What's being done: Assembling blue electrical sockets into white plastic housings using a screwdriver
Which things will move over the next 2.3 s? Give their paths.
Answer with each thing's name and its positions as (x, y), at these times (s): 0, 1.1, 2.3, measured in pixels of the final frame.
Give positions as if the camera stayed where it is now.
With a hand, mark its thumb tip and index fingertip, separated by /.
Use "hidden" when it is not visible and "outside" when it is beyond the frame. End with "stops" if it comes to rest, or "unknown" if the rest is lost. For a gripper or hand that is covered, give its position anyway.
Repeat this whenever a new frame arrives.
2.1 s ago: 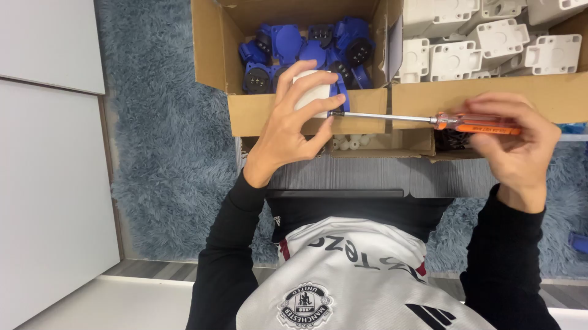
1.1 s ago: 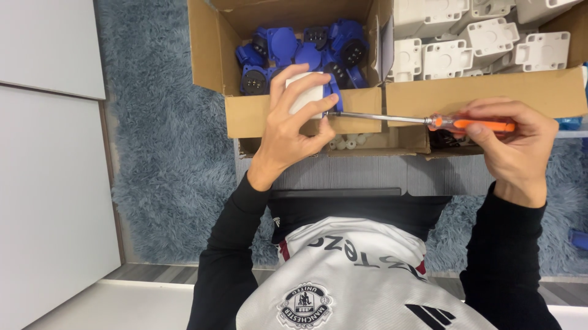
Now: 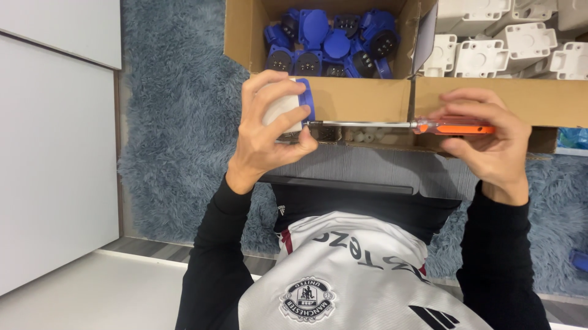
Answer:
orange-handled screwdriver: (409, 125) (406, 136) (389, 172)
blue electrical socket with flip lid: (305, 100) (281, 113) (289, 159)
white plastic housing: (280, 106) (259, 125) (265, 164)
left hand: (302, 120)/(306, 112) (290, 127)/(291, 128) (306, 189)/(285, 151)
right hand: (445, 143)/(448, 107) (439, 146)/(457, 147) (409, 186)/(414, 183)

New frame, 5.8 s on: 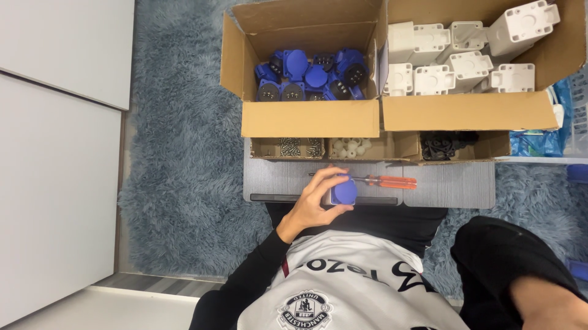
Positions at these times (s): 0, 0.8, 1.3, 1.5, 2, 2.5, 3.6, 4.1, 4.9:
orange-handled screwdriver: (366, 179) (366, 179) (366, 179) (366, 179) (366, 179) hidden (368, 183) (396, 182) (419, 165)
blue electrical socket with flip lid: (344, 191) (344, 190) (342, 189) (342, 189) (347, 187) (360, 184) (304, 162) (305, 161) (340, 139)
white plastic housing: (328, 194) (328, 194) hidden hidden hidden (347, 185) stops
left hand: (353, 207)/(347, 177) (353, 206)/(348, 178) (351, 207)/(352, 179) (347, 207)/(354, 183) (353, 209)/(356, 182) (367, 210)/(368, 179) (281, 164)/(300, 148) (283, 152)/(305, 147) (324, 130)/(343, 118)
right hand: outside (562, 270)/(558, 284) (487, 285)/(560, 286) (436, 222)/(460, 219) (390, 191)/(396, 184) (379, 178)/(375, 174) (371, 188)/(366, 181) (400, 192)/(392, 182) (424, 156)/(401, 155)

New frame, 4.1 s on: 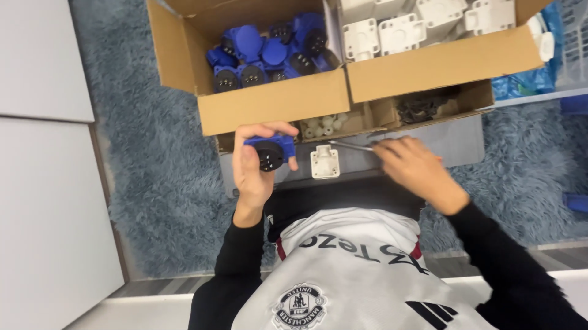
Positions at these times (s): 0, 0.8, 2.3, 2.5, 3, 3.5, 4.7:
orange-handled screwdriver: (379, 150) (390, 136) (375, 105) (376, 111) (378, 103) (381, 100) (376, 96)
blue electrical socket with flip lid: (269, 151) (287, 129) (283, 87) (279, 88) (277, 87) (284, 84) (270, 81)
left hand: (241, 147)/(267, 135) (263, 123)/(289, 103) (266, 74)/(295, 68) (264, 80)/(290, 70) (251, 71)/(285, 66) (255, 68)/(288, 61) (242, 66)/(272, 59)
right hand: (384, 160)/(374, 151) (395, 124)/(367, 130) (371, 107)/(343, 99) (362, 122)/(339, 104) (365, 100)/(340, 100) (380, 87)/(336, 98) (366, 89)/(324, 100)

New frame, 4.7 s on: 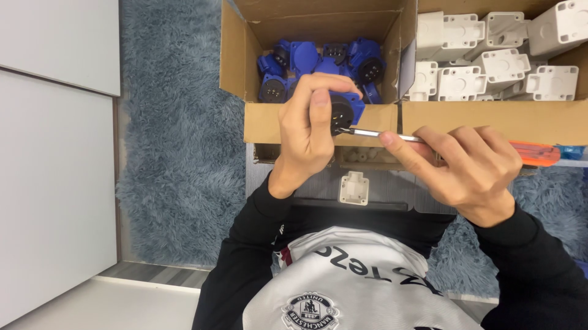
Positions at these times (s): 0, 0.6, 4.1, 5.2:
orange-handled screwdriver: (438, 143) (433, 143) (532, 111) (483, 91)
blue electrical socket with flip lid: (342, 110) (340, 110) (341, 96) (365, 123)
left hand: (321, 93)/(346, 89) (321, 98)/(344, 90) (316, 82)/(357, 56) (342, 90)/(389, 92)
right hand: (428, 133)/(383, 135) (420, 128)/(382, 135) (541, 46)/(520, 47) (433, 87)/(436, 121)

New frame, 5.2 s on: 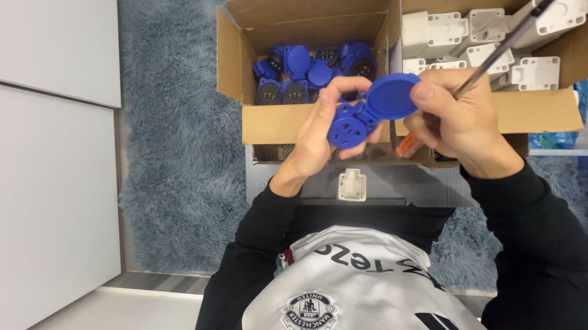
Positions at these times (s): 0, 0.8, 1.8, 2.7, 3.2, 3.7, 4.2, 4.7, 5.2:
orange-handled screwdriver: (462, 90) (422, 155) (451, 147) (446, 176) (418, 191) (421, 189) (423, 182) (420, 178) (420, 178)
blue electrical socket with flip lid: (354, 125) (358, 119) (371, 136) (318, 120) (242, 104) (257, 95) (289, 67) (303, 53) (326, 47)
left hand: (330, 94)/(374, 95) (367, 138)/(372, 80) (387, 154)/(384, 108) (344, 140)/(322, 103) (210, 90)/(252, 82) (225, 72)/(242, 81) (287, 80)/(280, 29) (322, 64)/(311, 31) (358, 197)/(360, 168)
right hand: (416, 88)/(421, 120) (366, 153)/(381, 107) (403, 139)/(401, 103) (395, 170)/(396, 148) (390, 195)/(397, 186) (399, 187)/(405, 185) (397, 181)/(401, 178) (390, 177)/(396, 174) (393, 179)/(395, 175)

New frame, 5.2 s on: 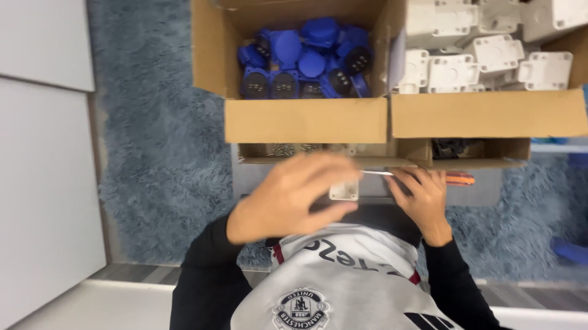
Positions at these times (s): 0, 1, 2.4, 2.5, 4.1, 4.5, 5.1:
white plastic housing: (344, 186) (365, 201) (374, 199) (370, 194) (439, 196) (442, 196) (448, 197)
left hand: (355, 207)/(359, 176) (374, 221)/(363, 178) (335, 218)/(356, 156) (352, 207)/(355, 156) unknown
right hand: (389, 175)/(392, 171) (388, 217)/(377, 177) (375, 223)/(398, 184) (376, 220)/(393, 193) (456, 238)/(472, 162) (460, 237)/(477, 161) (468, 230)/(475, 164)

